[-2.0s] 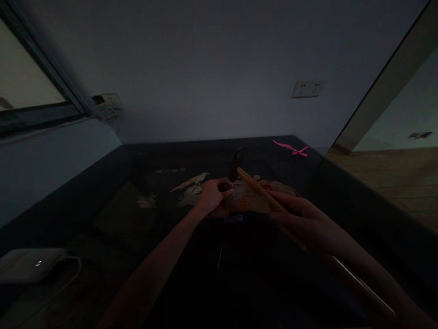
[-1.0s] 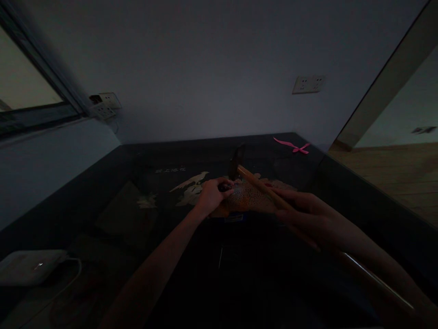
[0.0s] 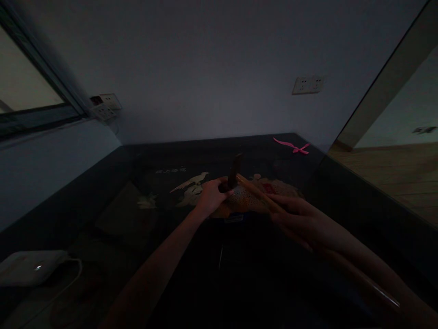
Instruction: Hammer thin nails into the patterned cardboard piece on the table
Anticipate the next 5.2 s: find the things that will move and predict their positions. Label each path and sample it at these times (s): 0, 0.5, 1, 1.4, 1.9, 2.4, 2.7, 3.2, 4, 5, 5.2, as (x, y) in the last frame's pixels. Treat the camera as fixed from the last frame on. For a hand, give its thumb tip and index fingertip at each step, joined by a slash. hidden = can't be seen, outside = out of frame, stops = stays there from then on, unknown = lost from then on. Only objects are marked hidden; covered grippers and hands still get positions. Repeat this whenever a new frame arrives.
claw hammer with wooden handle: (275, 207) (273, 210) (272, 212) (280, 207) (282, 210) (285, 210) (283, 208) (282, 210) (280, 209) stops
thin metal nail: hidden hidden hidden hidden hidden hidden hidden (230, 206) (239, 189) stops
left hand: (232, 193)/(233, 185) (232, 193)/(232, 185) (232, 193)/(232, 185) (234, 191)/(234, 174) (224, 250)/(229, 247) (225, 249)/(225, 248) (226, 245)/(229, 247) (226, 202)/(224, 195) (237, 188)/(239, 185) stops
right hand: (269, 214)/(256, 196) (268, 216)/(256, 198) (268, 221)/(258, 202) (279, 222)/(269, 201) (284, 227)/(271, 204) (284, 224)/(272, 204) (283, 223)/(272, 203) (281, 223)/(272, 203) (278, 222)/(269, 204) stops

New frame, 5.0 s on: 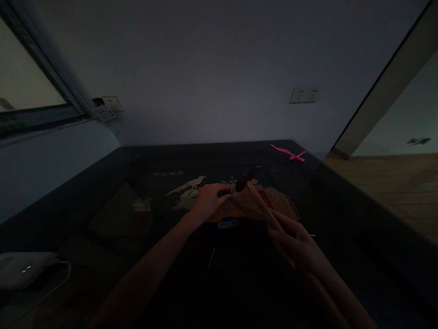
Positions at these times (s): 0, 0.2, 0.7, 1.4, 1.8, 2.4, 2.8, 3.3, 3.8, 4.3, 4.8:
right hand: (267, 229)/(261, 210) (268, 227)/(262, 208) (265, 225)/(256, 203) (266, 227)/(258, 201) (267, 228)/(258, 202) (263, 229)/(257, 206) (263, 227)/(255, 205) (264, 230)/(256, 209) stops

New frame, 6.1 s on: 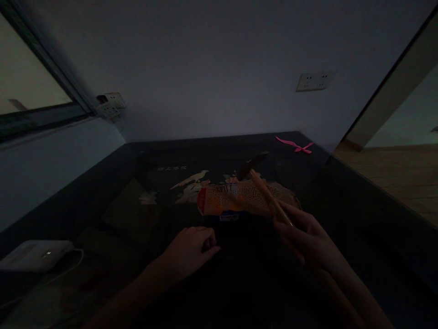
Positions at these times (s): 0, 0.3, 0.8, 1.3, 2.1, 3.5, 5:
thin metal nail: hidden hidden (210, 240) (215, 224) (238, 183) hidden hidden
left hand: (216, 249)/(214, 248) (202, 247)/(204, 249) (198, 242)/(202, 242) (209, 218)/(208, 217) (235, 186)/(236, 185) (235, 190)/(237, 188) (235, 190)/(236, 190)

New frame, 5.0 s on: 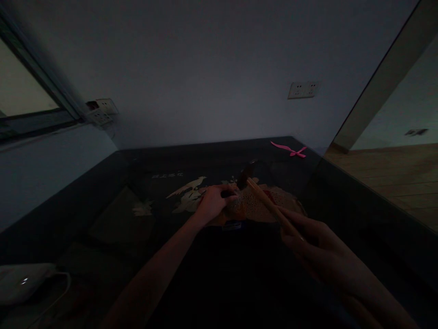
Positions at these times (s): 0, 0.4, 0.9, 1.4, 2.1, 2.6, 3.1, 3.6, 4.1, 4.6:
claw hammer with wooden handle: (281, 217) (276, 215) (279, 210) (279, 210) (281, 209) (280, 210) (278, 210) (277, 212) (286, 209) (281, 217)
thin metal nail: hidden hidden hidden hidden hidden (237, 188) (239, 193) stops
left hand: (236, 198)/(237, 198) (235, 197)/(237, 197) (235, 198)/(237, 187) (240, 262)/(244, 258) (237, 266)/(245, 266) (235, 187)/(235, 186) (238, 194)/(240, 192) (237, 196)/(237, 195) stops
right hand: (280, 234)/(272, 209) (278, 234)/(269, 210) (276, 223)/(268, 203) (276, 225)/(268, 203) (278, 223)/(270, 202) (277, 221)/(269, 201) (276, 224)/(268, 203) (273, 224)/(266, 204) (283, 224)/(272, 199) (281, 235)/(272, 211)

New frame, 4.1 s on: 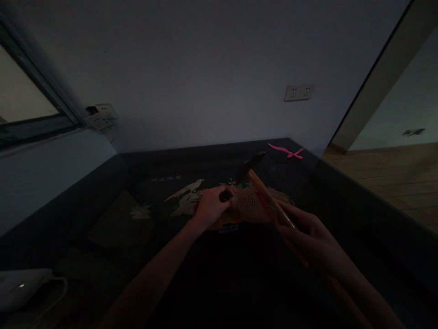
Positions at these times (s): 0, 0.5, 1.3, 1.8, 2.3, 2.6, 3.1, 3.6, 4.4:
claw hammer with wooden handle: (279, 210) (274, 218) (271, 221) (276, 217) (276, 216) (272, 219) (277, 212) (277, 209) (276, 209)
left hand: (232, 199)/(234, 197) (232, 199)/(235, 198) (232, 199)/(235, 197) (232, 199)/(235, 197) (231, 199)/(235, 197) (231, 199)/(235, 196) (231, 199)/(234, 197) (242, 231)/(245, 227) (235, 276)/(238, 271)
right hand: (276, 225)/(267, 200) (274, 236)/(267, 212) (270, 235)/(262, 212) (272, 235)/(266, 211) (274, 234)/(266, 210) (270, 235)/(263, 212) (275, 228)/(266, 205) (274, 224)/(268, 205) (274, 224)/(269, 204)

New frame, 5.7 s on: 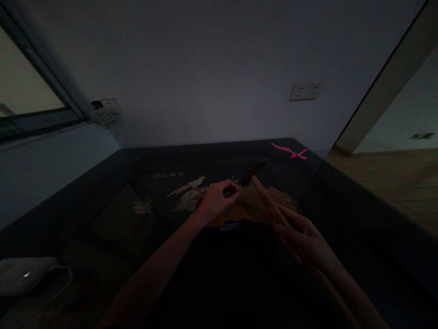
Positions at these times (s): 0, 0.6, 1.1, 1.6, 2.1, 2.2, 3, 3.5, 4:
claw hammer with wooden handle: (276, 211) (281, 208) (282, 213) (285, 214) (283, 213) (279, 218) (275, 220) (275, 222) (278, 216)
left hand: (237, 194)/(239, 193) (236, 195)/(238, 194) (237, 197)/(239, 195) (238, 197)/(239, 196) (237, 197)/(238, 195) (237, 197)/(238, 194) (236, 197)/(238, 195) (236, 197)/(238, 196) (228, 199)/(229, 190)
right hand: (272, 223)/(266, 204) (276, 223)/(269, 198) (281, 234)/(271, 204) (283, 235)/(273, 205) (280, 232)/(272, 204) (276, 232)/(268, 207) (275, 235)/(268, 212) (274, 236)/(266, 213) (274, 232)/(265, 205)

